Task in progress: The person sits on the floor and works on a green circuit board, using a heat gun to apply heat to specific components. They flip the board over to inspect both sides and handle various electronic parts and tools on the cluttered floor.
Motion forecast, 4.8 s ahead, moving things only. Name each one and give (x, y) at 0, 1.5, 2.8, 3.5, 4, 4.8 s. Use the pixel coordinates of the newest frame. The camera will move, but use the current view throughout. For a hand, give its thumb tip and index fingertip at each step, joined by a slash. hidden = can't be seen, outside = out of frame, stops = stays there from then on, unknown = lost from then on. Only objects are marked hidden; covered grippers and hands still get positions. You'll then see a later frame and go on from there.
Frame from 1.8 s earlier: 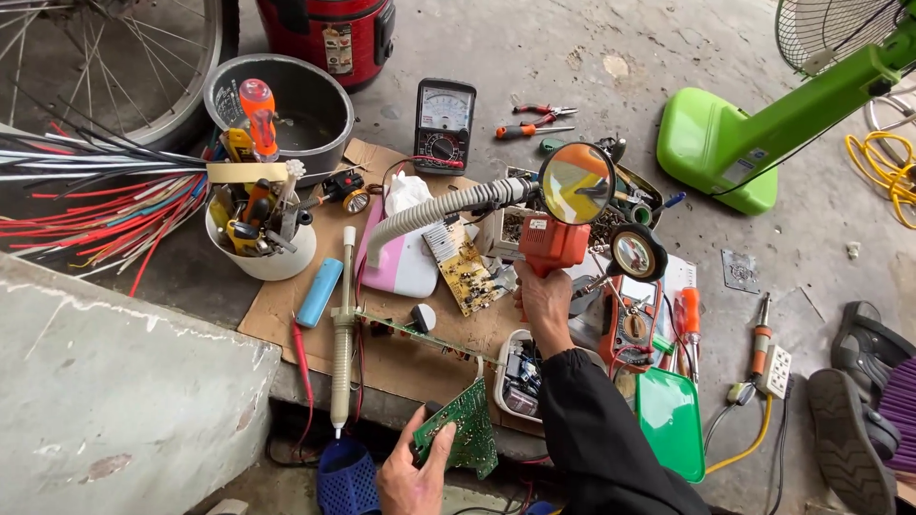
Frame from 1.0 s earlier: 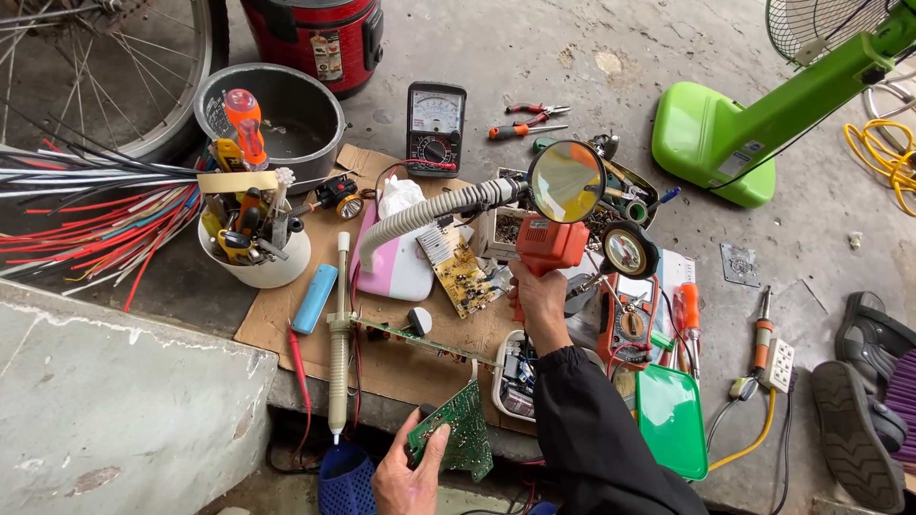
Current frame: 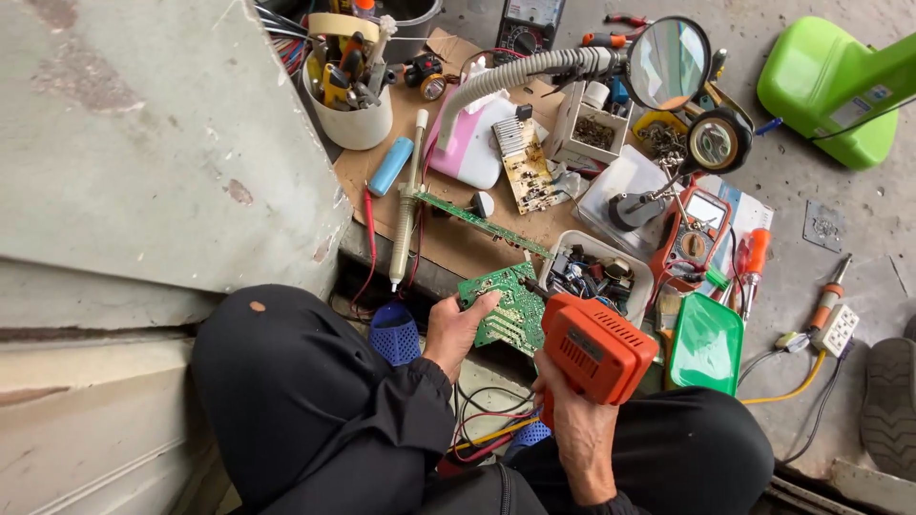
orange soldering gun: (594, 351) (577, 353) (585, 359) (593, 362) (635, 370) (613, 375)
left hand: (492, 300)/(493, 301) (499, 302)/(498, 303) (497, 298)/(482, 279) (499, 303)/(486, 275) (503, 308)/(494, 278) (486, 289)/(472, 280)
right hand: (544, 361)/(556, 342) (531, 365)/(545, 342) (534, 368)/(552, 346) (543, 370)/(553, 352) (579, 366)/(587, 352) (559, 378)/(571, 359)

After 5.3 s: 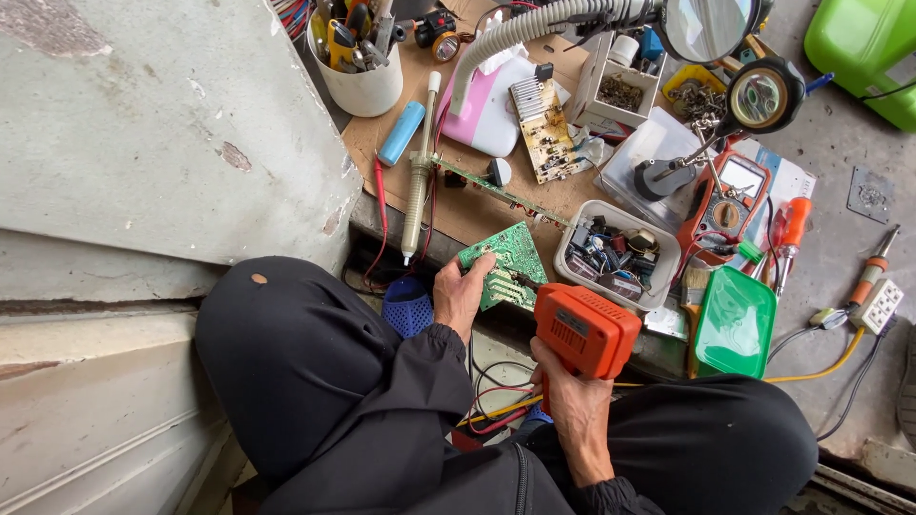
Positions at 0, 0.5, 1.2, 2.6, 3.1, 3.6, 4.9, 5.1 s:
left hand: (488, 259)/(490, 262) (490, 258)/(492, 262) (491, 260)/(493, 265) (495, 259)/(496, 269) (496, 260)/(499, 270) (497, 262)/(498, 271) (505, 267)/(493, 253) (500, 270)/(492, 253)

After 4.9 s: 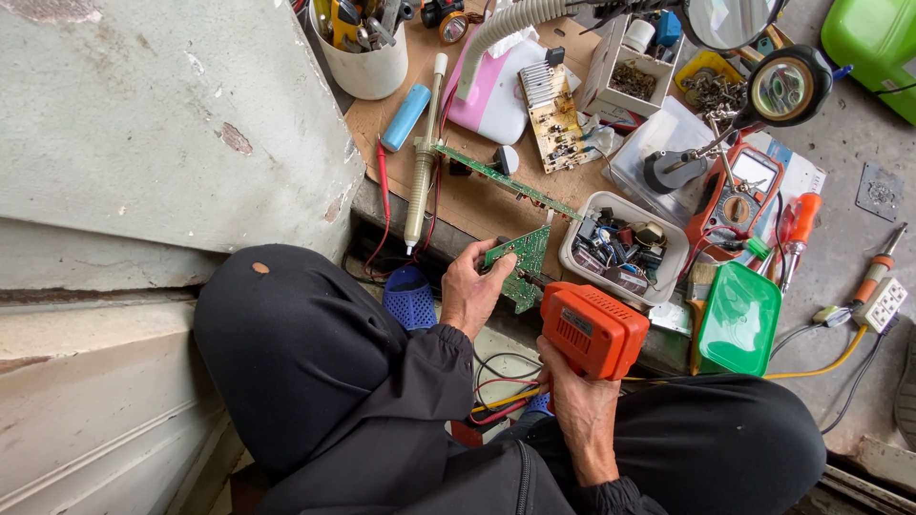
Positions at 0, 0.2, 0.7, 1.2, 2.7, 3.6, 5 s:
orange soldering gun: (591, 332) (592, 333) (591, 329) (608, 334) (596, 337) (594, 336) (613, 341)
right hand: (543, 346)/(558, 329) (546, 345)/(558, 330) (545, 344)/(555, 329) (558, 343)/(568, 328) (545, 350)/(558, 333) (548, 353)/(561, 334) (563, 353)/(573, 337)

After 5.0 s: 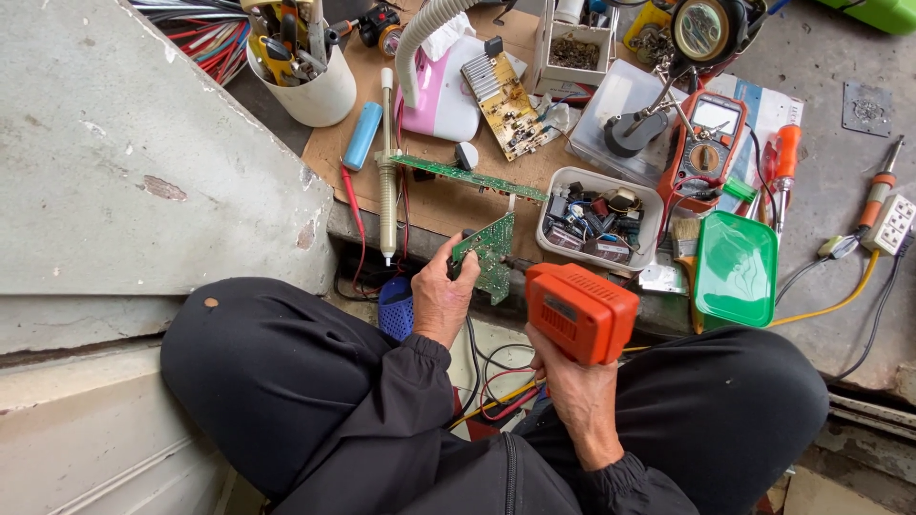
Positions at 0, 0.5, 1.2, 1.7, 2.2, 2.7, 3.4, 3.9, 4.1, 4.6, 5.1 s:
orange soldering gun: (580, 315) (616, 312) (571, 312) (561, 311) (561, 313) (587, 313) (578, 313) (569, 313) stops
left hand: (471, 260)/(463, 238) (459, 255)/(462, 253) (449, 255)/(457, 255) (451, 257)/(460, 255) (450, 258)/(459, 257) (454, 257)/(463, 259) (459, 257)/(455, 233) stops
right hand: (532, 334)/(542, 317) (557, 320)/(567, 308) (527, 334)/(530, 324) (517, 335)/(524, 325) (517, 334)/(520, 327) (537, 328)/(547, 310) (531, 330)/(537, 314) (523, 333)/(526, 323) stops

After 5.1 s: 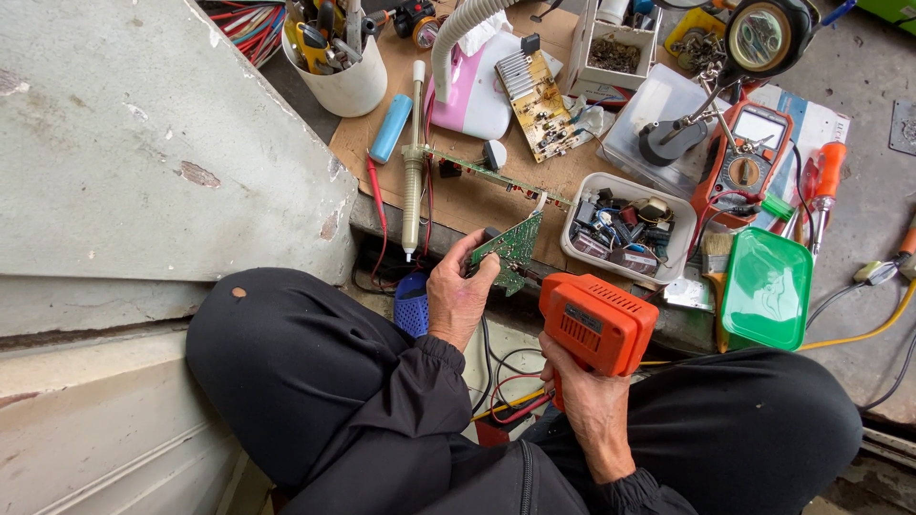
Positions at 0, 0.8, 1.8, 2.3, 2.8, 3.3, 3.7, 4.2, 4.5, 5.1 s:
orange soldering gun: (595, 326) (595, 326) (628, 324) (656, 331) outside outside outside outside outside outside
wide green circuit board: (508, 255) (508, 254) (508, 257) (504, 263) (495, 255) (470, 277) (490, 276) (477, 270) (480, 277) (457, 292)
long narrow circuit board: (501, 180) (501, 178) (499, 174) (500, 183) (484, 181) (482, 200) (500, 212) (489, 194) (474, 198) (470, 214)
left hand: (493, 262)/(487, 233) (494, 262)/(487, 234) (489, 256)/(484, 236) (487, 257)/(481, 248) (467, 245)/(475, 252) (425, 257)/(438, 254) (450, 255)/(465, 251) (440, 253)/(453, 245) (439, 258)/(460, 249) (425, 263)/(445, 258)
right hand: (546, 344)/(555, 329) (547, 344)/(556, 328) (568, 332)/(577, 320) (602, 328)/(599, 325) outside outside outside outside outside outside

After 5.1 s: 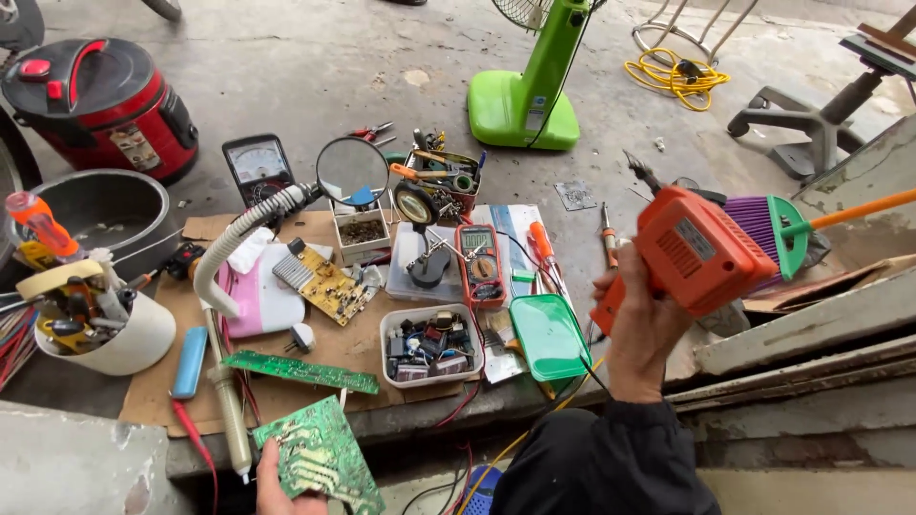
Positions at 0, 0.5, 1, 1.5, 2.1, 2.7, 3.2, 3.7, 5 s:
orange soldering gun: (697, 255) (562, 315) (392, 246) (381, 217) (389, 275) (445, 418) (467, 416) (469, 412) (442, 411)
wide green circuit board: (319, 455) (337, 434) (352, 447) (367, 436) (331, 426) (332, 417) (334, 388) (339, 386) (326, 378)
long narrow circuit board: (302, 372) (306, 360) (314, 364) (322, 360) (287, 349) (276, 352) (276, 342) (279, 341) (292, 339)
left hand: (270, 445)/(294, 427) (282, 431)/(311, 417) (318, 447)/(336, 451) (342, 443)/(346, 434) (300, 420)/(318, 408) (332, 423)/(314, 402) (341, 407)/(319, 374) (339, 417)/(323, 376) (318, 388)/(301, 366)
right hand: (628, 250)/(632, 244) (508, 346)/(545, 286) (366, 270)/(377, 264) (356, 239)/(365, 253) (350, 299)/(369, 278) (405, 455)/(413, 430) (422, 445)/(425, 419) (424, 438)/(434, 409) (396, 448)/(399, 423)

